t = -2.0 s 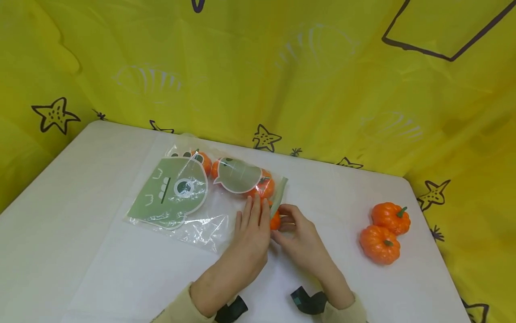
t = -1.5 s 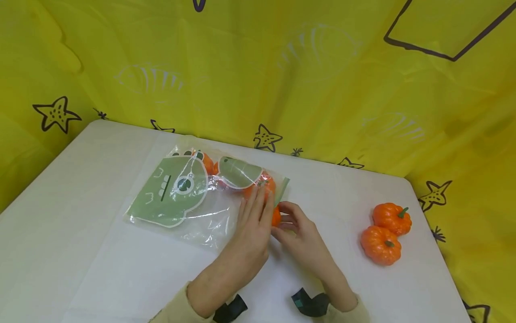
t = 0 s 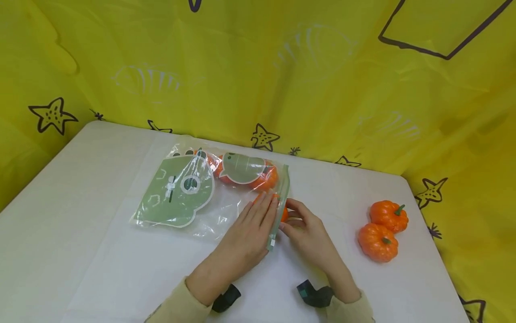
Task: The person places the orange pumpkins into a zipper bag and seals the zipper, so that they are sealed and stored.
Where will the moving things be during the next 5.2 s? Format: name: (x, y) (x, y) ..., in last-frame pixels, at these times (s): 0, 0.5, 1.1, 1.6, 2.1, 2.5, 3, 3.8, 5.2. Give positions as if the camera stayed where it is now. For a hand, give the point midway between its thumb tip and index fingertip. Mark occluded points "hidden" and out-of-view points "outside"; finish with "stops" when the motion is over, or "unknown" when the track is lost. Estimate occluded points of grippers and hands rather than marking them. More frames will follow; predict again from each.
small orange pumpkin: (271, 208) (267, 209) (260, 213) stops
small orange pumpkin: (377, 242) (377, 242) (377, 242) (377, 242) (377, 242) (377, 242) (373, 241) (354, 240) (322, 223)
left hand: (276, 221) (264, 216) (266, 215) (268, 216) (270, 218) stops
right hand: (285, 213) (284, 215) (282, 221) (302, 216) (356, 210) (361, 220) (368, 224) (348, 227) (322, 221)

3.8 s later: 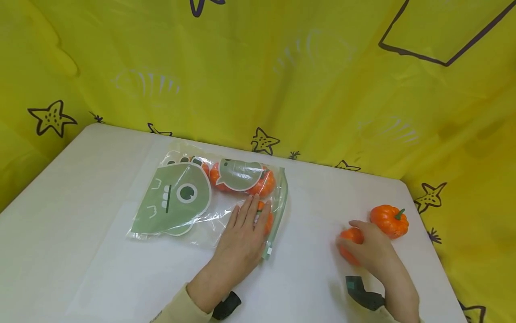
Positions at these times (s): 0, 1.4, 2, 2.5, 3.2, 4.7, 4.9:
small orange pumpkin: (354, 246) (322, 229) (297, 227) (287, 228) (278, 225) (259, 220) (258, 220)
right hand: (348, 232) (322, 226) (297, 227) (287, 226) (290, 223) (285, 230) (284, 233)

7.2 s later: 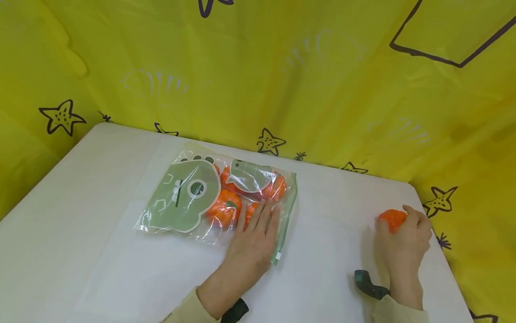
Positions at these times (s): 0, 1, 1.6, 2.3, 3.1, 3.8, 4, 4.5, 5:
small orange pumpkin: (394, 224) (369, 220) (352, 220) (332, 224) (304, 233) (294, 232) (294, 233) (289, 230) (284, 230)
right hand: (403, 215) (376, 211) (357, 214) (333, 217) (303, 226) (295, 228) (295, 229) (299, 225) (295, 229)

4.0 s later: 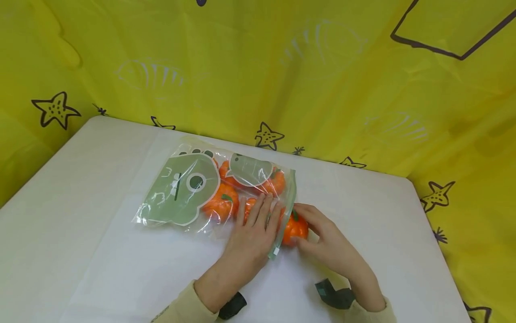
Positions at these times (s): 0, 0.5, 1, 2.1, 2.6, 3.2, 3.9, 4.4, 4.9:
small orange pumpkin: (292, 227) (286, 225) (282, 225) (276, 225) (268, 223) (261, 220) (249, 217) (251, 208) (251, 208)
right hand: (293, 223) (297, 219) (293, 224) (297, 226) (296, 227) (293, 233) (284, 239) (289, 234) (281, 249)

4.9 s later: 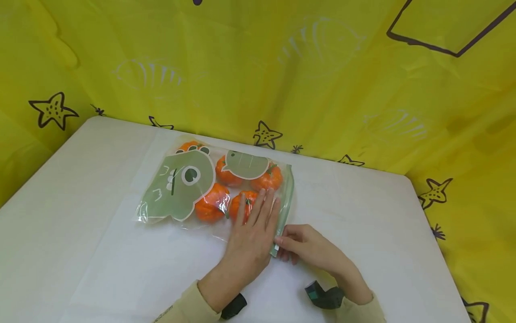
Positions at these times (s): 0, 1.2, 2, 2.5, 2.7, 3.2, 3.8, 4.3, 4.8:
left hand: (276, 220) (280, 220) (282, 226) (281, 226) (281, 226) (283, 229) (281, 229) (281, 230) (283, 234)
right hand: (280, 247) (285, 249) (287, 232) (289, 226) (288, 221) (289, 215) (286, 205) (289, 194) (289, 182)

